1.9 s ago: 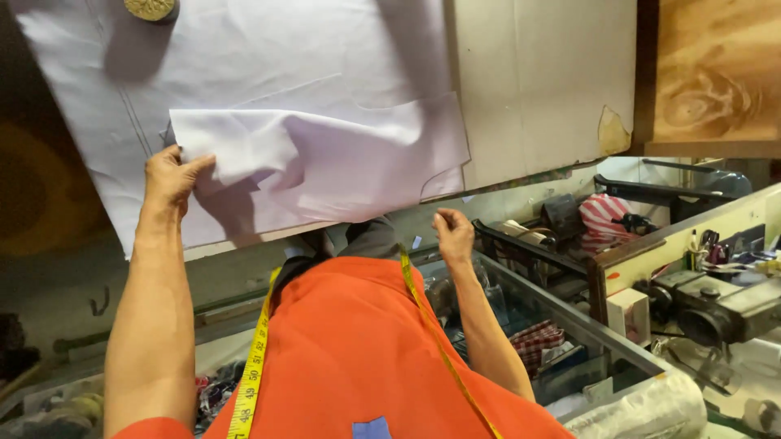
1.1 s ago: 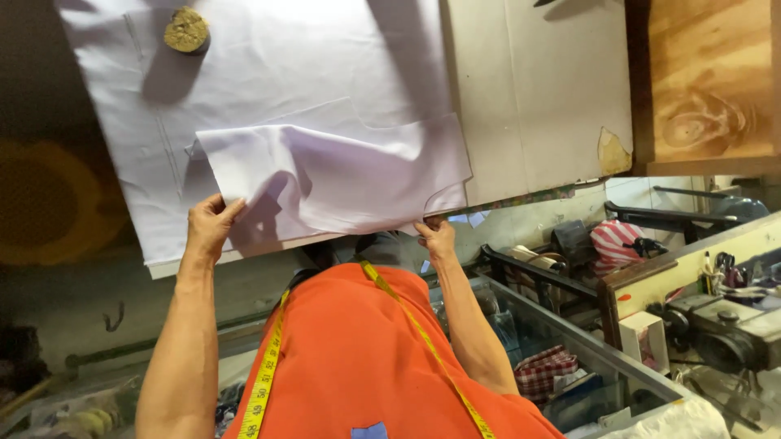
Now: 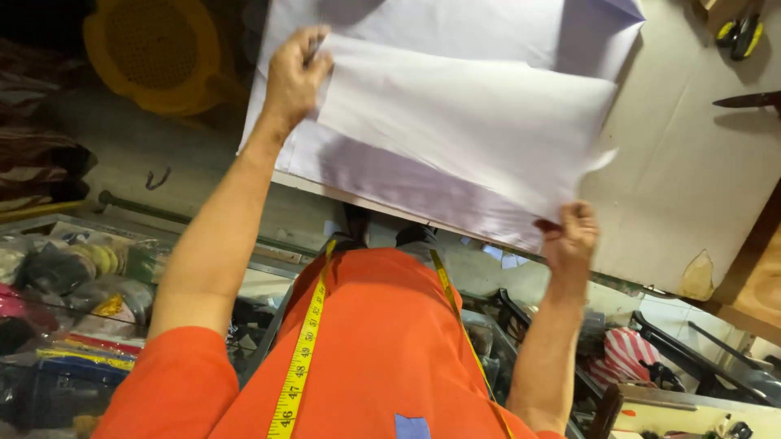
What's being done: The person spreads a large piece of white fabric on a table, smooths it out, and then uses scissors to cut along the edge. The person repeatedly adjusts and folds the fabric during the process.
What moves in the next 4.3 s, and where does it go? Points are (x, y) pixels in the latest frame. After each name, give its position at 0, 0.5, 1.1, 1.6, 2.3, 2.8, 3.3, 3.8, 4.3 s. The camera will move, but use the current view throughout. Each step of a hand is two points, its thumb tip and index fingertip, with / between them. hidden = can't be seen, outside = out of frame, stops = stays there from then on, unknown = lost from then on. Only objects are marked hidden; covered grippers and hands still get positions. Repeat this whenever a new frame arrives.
cut white fabric panel: (464, 116) (429, 137) outside (450, 69) (435, 111) (429, 123) (426, 123) (426, 131) (424, 134)
left hand: (328, 57)/(328, 31) (326, 125)/(317, 117) outside (327, 81)/(324, 81) (315, 139)/(312, 140) (313, 160)/(307, 159) (308, 162)/(303, 160) (312, 167)/(301, 164) (311, 164)/(298, 167)
right hand: (564, 205)/(564, 204) (508, 211)/(511, 214) (741, 94)/(739, 102) (540, 187)/(541, 190) (516, 215)/(517, 217) (508, 222)/(512, 223) (507, 223)/(509, 222) (511, 229)/(514, 229) (512, 226)/(516, 232)

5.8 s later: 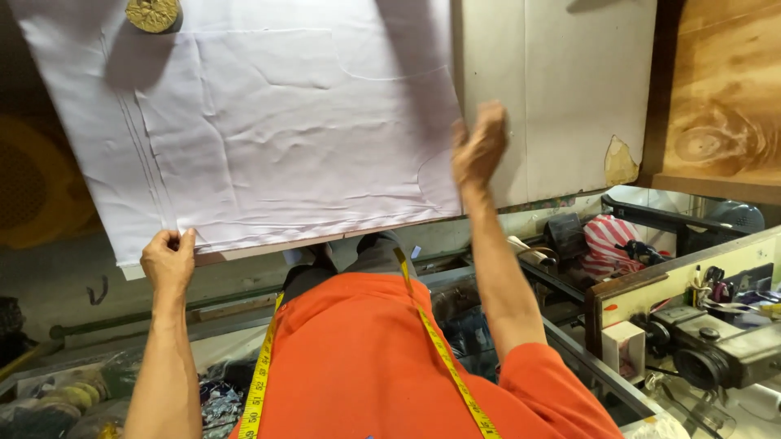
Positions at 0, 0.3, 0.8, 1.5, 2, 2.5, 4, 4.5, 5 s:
cut white fabric panel: (299, 134) (288, 139) (284, 143) (277, 141) (276, 138) (280, 140) (270, 150) (261, 138) (286, 139)
round brass fabric weight: (154, 13) (154, 13) (154, 13) (154, 13) (154, 13) (154, 13) (154, 13) (334, 68) (472, 109)
left hand: (192, 231)/(185, 239) (186, 235)/(183, 243) (188, 236)/(159, 238) (179, 183)/(164, 189) (170, 172)/(160, 176) (157, 150)/(156, 155) (173, 216)/(169, 221) (173, 228)/(146, 251) (184, 227)/(174, 244)
right hand: (455, 121)/(476, 108) (398, 159)/(415, 128) (329, 183)/(336, 152) (278, 200)/(276, 190) (334, 210)/(333, 202) (386, 212)/(386, 203) (172, 61)/(158, 6) unknown

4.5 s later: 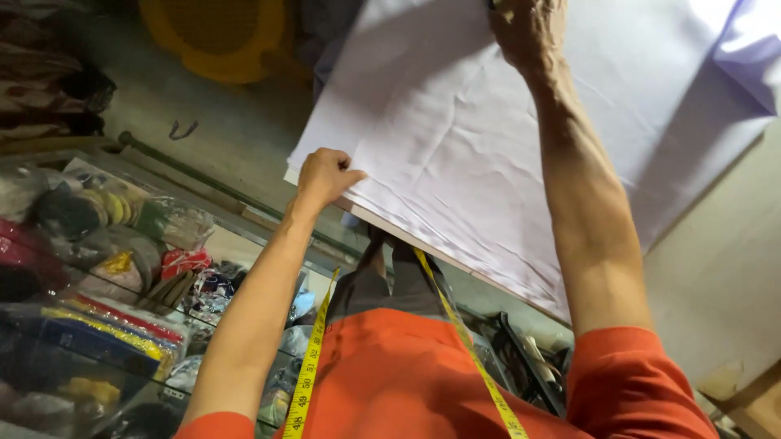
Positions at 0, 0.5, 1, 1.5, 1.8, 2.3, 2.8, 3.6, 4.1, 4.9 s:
cut white fabric panel: (506, 165) (501, 167) (486, 148) (546, 181) (549, 193) (497, 157) (482, 147) (478, 168) (484, 175) (493, 166)
large white fabric sheet: (598, 49) (598, 49) (598, 49) (430, 26) (452, 7) (556, 49) outside (365, 36) (365, 35) (551, 33)
round brass fabric weight: (606, 147) (677, 264) (673, 304) stops
left hand: (366, 175)/(337, 180) (370, 177)/(350, 185) (355, 168)/(344, 164) (443, 170)/(437, 158) (429, 161)/(427, 148) (347, 141)/(341, 132) (332, 133)/(327, 129) (335, 165)/(328, 163) (334, 164)/(326, 165) (316, 168)/(305, 162)

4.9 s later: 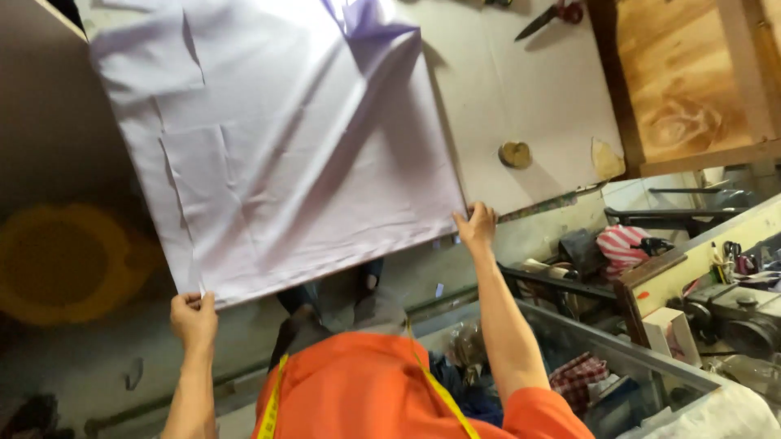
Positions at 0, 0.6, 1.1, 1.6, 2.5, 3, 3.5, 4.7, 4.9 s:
cut white fabric panel: (317, 189) (323, 194) (334, 185) (345, 188) (341, 202) (343, 185) (320, 191) (327, 187) (327, 187)
large white fabric sheet: (269, 98) (279, 107) (288, 112) (292, 97) (286, 101) (299, 107) (285, 104) (311, 116) (347, 101)
left hand: (208, 297)/(198, 300) (221, 303)/(213, 304) (208, 322)/(220, 325) (198, 309)/(195, 320) (207, 144)/(193, 131) (212, 138)/(212, 131) (188, 128)/(190, 122) unknown
right hand: (453, 217)/(471, 212) (470, 215)/(477, 214) (480, 197)/(488, 198) (481, 203)/(491, 202) (482, 224)/(490, 229) (484, 227)/(493, 231) (482, 228)/(489, 229) (446, 86)/(455, 64) (418, 141)/(434, 111)

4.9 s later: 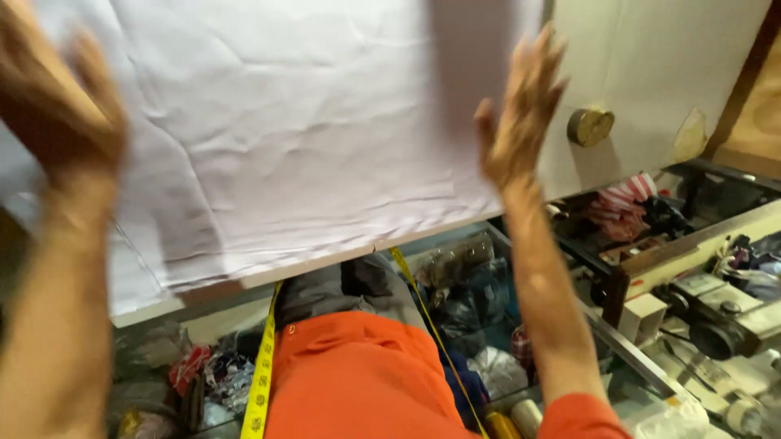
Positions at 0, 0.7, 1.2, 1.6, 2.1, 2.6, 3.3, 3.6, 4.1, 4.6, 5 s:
cut white fabric panel: (293, 128) (293, 128) (293, 128) (293, 128) (316, 124) (315, 137) (320, 113) (317, 116) (314, 107) (313, 110) (320, 102)
left hand: (80, 38)/outside (133, 266)/(63, 266) (198, 313)/(148, 309) (159, 301)/(145, 296) (172, 264)/(168, 269) (163, 292)/(165, 294) (181, 259)/(178, 264) (185, 280)/(172, 279) (189, 269)/(181, 284) (158, 270)/(170, 285) (149, 221)/(153, 239)
right hand: (486, 106)/(528, 39) (466, 217)/(490, 166) (473, 240)/(483, 201) (483, 237)/(502, 193) (483, 232)/(500, 190) (486, 233)/(503, 195) (486, 231)/(501, 190) (486, 230)/(501, 191) stops

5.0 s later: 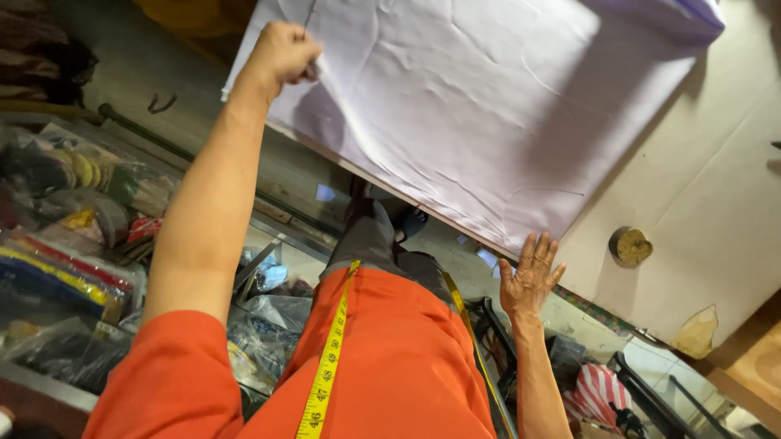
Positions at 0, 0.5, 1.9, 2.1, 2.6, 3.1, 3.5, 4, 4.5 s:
cut white fabric panel: (451, 98) (469, 91) (471, 41) stops
red-handled scissors: hidden hidden outside (775, 184) outside (750, 186) stops
left hand: (318, 48)/(311, 57) (390, 35)/(384, 11) (533, 306)/(523, 283) (514, 301)/(505, 284) (392, 247)/(396, 252) (281, 113)/(269, 114) (288, 119)/(281, 120) (281, 122)/(266, 112) (276, 113)/(265, 114)
right hand: (502, 262)/(533, 236) (497, 262)/(540, 244) outside (778, 196)/outside outside (570, 256)/(567, 235) (521, 242)/(515, 217) stops

